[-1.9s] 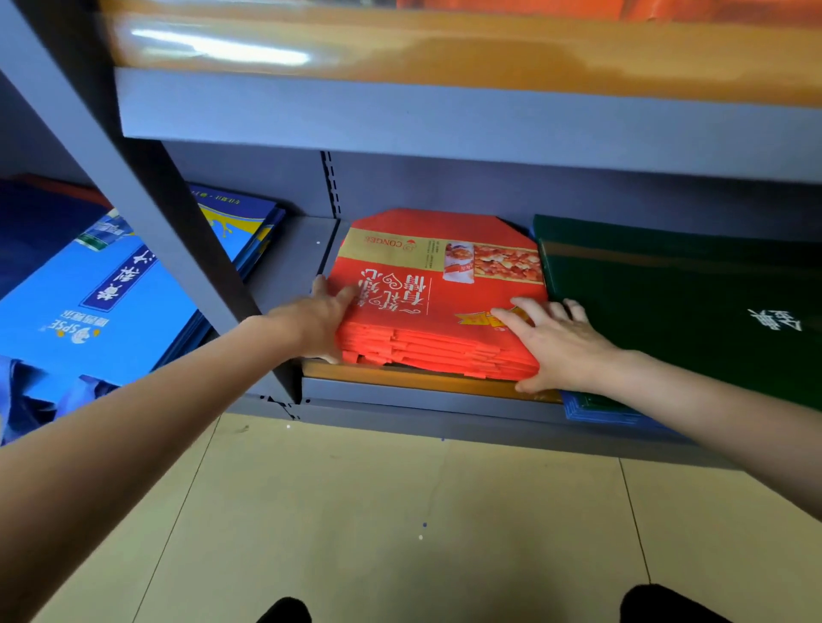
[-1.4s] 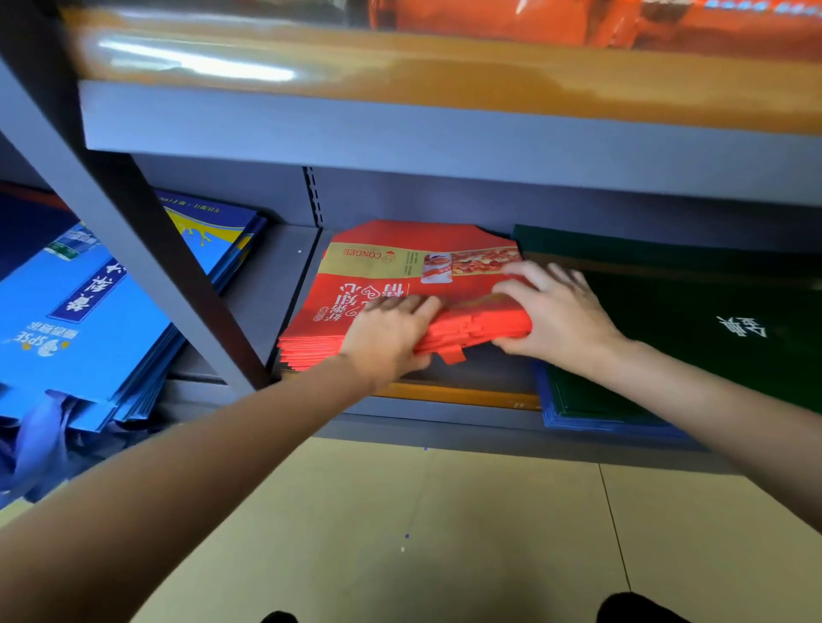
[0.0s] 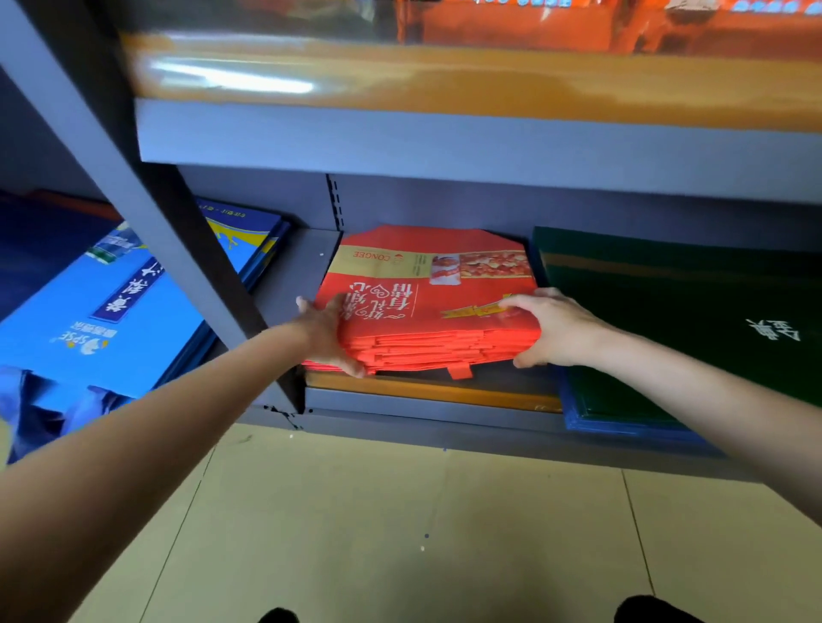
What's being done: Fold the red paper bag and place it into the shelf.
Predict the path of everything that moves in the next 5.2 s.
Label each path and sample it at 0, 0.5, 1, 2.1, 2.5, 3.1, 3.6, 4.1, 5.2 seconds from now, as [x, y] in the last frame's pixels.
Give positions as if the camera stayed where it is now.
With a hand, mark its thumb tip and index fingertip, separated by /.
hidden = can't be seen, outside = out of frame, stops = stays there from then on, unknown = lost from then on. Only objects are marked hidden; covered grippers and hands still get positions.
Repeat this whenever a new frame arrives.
stack of red paper bags: [424, 297] [434, 304] [435, 305] [438, 302] [442, 300] stops
left hand: [362, 380]/[342, 292] [354, 385]/[355, 292] [361, 391]/[352, 299] [388, 376]/[409, 307] [365, 365]/[386, 312] [368, 365]/[378, 310] [366, 326]/[378, 304] [366, 325]/[372, 300] [377, 308]/[376, 288]
right hand: [511, 364]/[494, 296] [519, 391]/[494, 311] [478, 374]/[494, 313] [461, 375]/[456, 320] [420, 369]/[418, 323] [406, 356]/[404, 324] [417, 337]/[417, 300] [410, 351]/[415, 309] [466, 353]/[450, 304]

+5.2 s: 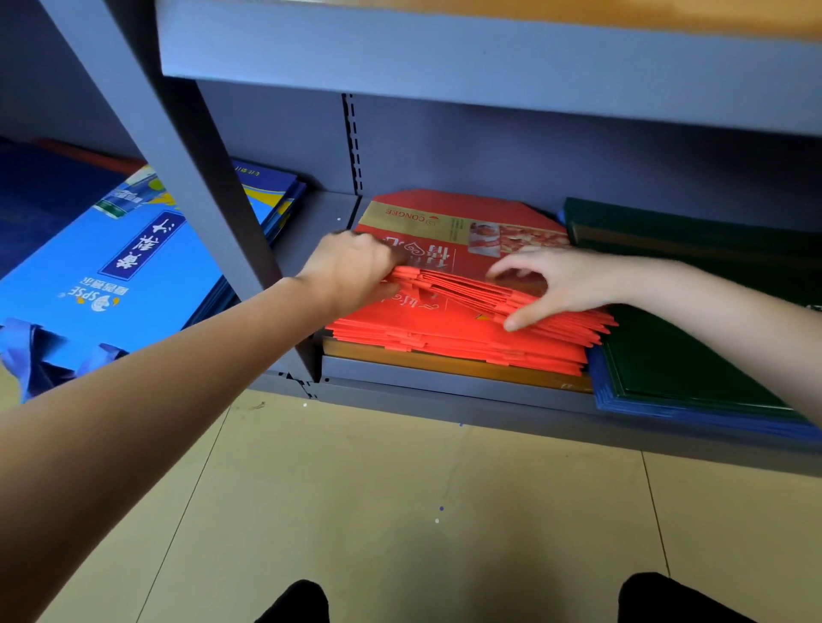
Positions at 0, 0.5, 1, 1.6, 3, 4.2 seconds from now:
left hand: [403, 274]/[402, 254] [394, 309]/[407, 270] [403, 322]/[412, 290] [391, 313]/[386, 312] [372, 357]/[378, 260] [378, 362]/[398, 261]
right hand: [498, 325]/[480, 274] [514, 335]/[496, 285] [500, 328]/[493, 299] [485, 365]/[477, 302] [558, 378]/[539, 291] [511, 355]/[498, 298]

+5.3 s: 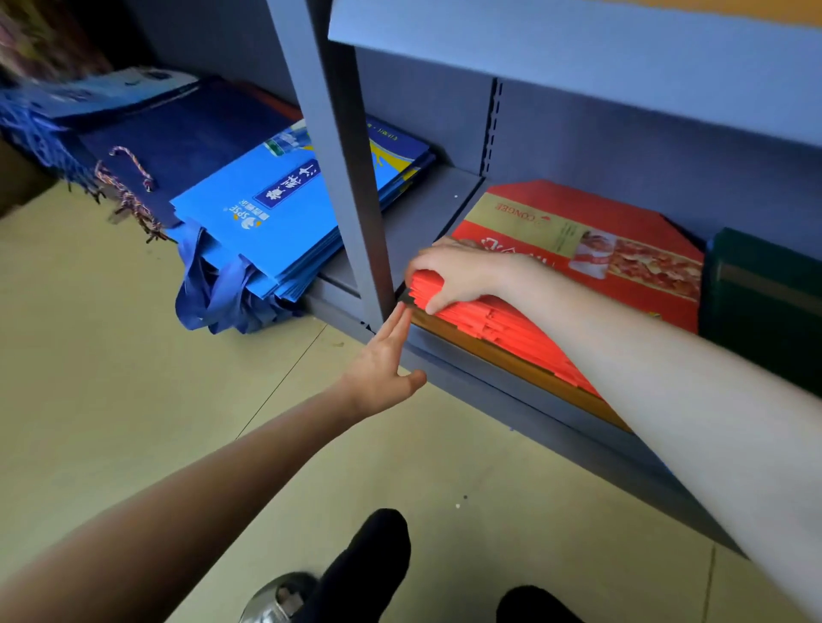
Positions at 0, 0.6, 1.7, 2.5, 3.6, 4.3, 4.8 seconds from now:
stack of red paper bags: [565, 276] [571, 276] [562, 286] [569, 279] [566, 282] [559, 279] [548, 279]
left hand: [422, 369]/[411, 298] [426, 356]/[407, 284] [454, 359]/[503, 291] [309, 316]/[344, 292] [479, 280]/[441, 244] [475, 292]/[462, 257] [476, 278]/[455, 244]
right hand: [419, 312]/[402, 279] [421, 317]/[403, 285] [581, 387]/[569, 301] [427, 290]/[427, 243] [586, 399]/[620, 296] [572, 310]/[657, 283] [577, 303]/[661, 271]

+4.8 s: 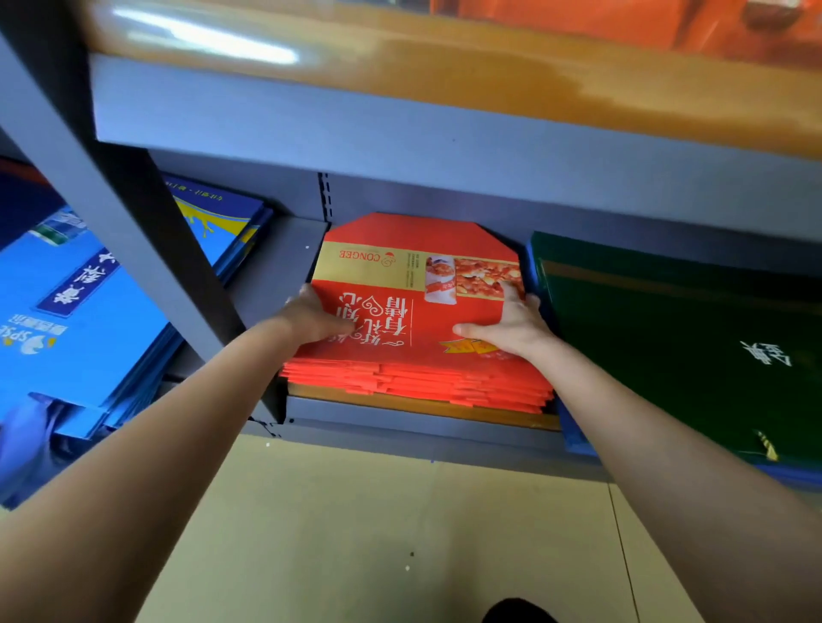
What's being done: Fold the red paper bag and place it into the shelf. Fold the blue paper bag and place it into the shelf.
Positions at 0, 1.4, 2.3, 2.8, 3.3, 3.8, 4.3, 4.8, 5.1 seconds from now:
bright blue paper bag with ribbon handles: [80, 283] [80, 283] [80, 283] [80, 283] [80, 283] [80, 283] [67, 283] [53, 267] [53, 268]
left hand: [354, 330]/[322, 298] [356, 397]/[361, 296] [362, 394]/[368, 296] [386, 387]/[381, 323] [73, 435]/[82, 407] outside outside/[3, 320] outside outside
right hand: [452, 326]/[505, 279] [474, 395]/[470, 329] [507, 393]/[482, 331] [480, 376]/[470, 331] [139, 514]/[113, 453] [43, 421]/[53, 334] [94, 413]/[95, 335] [94, 355]/[116, 331] [87, 426]/[127, 325]

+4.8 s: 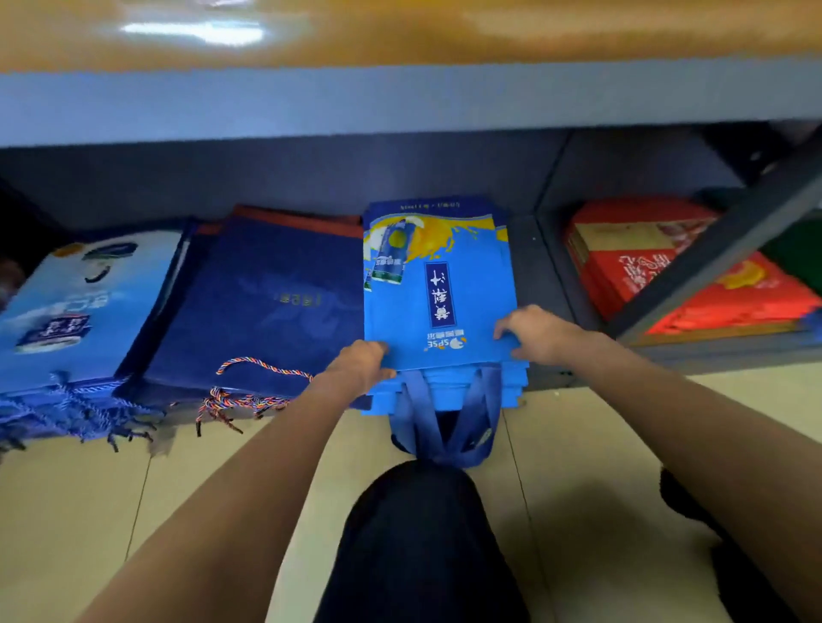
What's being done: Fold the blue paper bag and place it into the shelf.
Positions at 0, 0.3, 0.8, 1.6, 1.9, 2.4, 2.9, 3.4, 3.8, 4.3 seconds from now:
bright blue paper bag with ribbon handles: [438, 294] [441, 295] [445, 297] [445, 261] [447, 248] [447, 272] [441, 281] [457, 261] [455, 260] [451, 263]
left hand: [392, 368]/[381, 348] [396, 383]/[383, 347] [401, 383]/[386, 346] [428, 294]/[412, 270] [420, 256]/[400, 254] [420, 289]/[406, 286] [428, 306]/[405, 305] [403, 268]/[444, 232] [421, 274]/[458, 254] [434, 278]/[469, 257]
right hand: [509, 349]/[494, 330] [517, 397]/[489, 326] [512, 385]/[486, 330] [533, 302]/[533, 275] [555, 294]/[507, 257] [503, 299]/[500, 305] [482, 356]/[459, 347] [466, 334]/[457, 334] [465, 346]/[447, 292] [451, 375]/[432, 343]

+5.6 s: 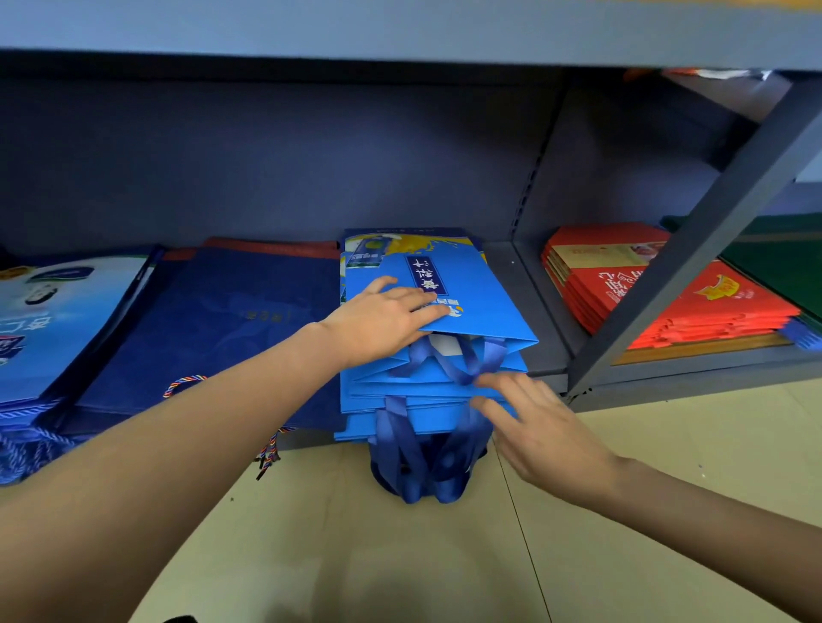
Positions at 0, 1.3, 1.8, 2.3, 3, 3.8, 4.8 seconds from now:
bright blue paper bag with ribbon handles: [426, 283] [424, 269] [424, 298] [413, 300] [414, 301] [419, 315] [423, 298]
left hand: [430, 325]/[448, 301] [411, 331]/[422, 277] [423, 378]/[421, 319] [378, 400]/[392, 350] [388, 390]/[381, 358] [396, 404]/[410, 360] [399, 378]/[398, 329]
right hand: [504, 430]/[477, 399] [499, 332]/[497, 308] [457, 375]/[453, 326] [432, 393]/[437, 340] [430, 388]/[423, 321] [467, 402]/[443, 367] [493, 365]/[490, 340]

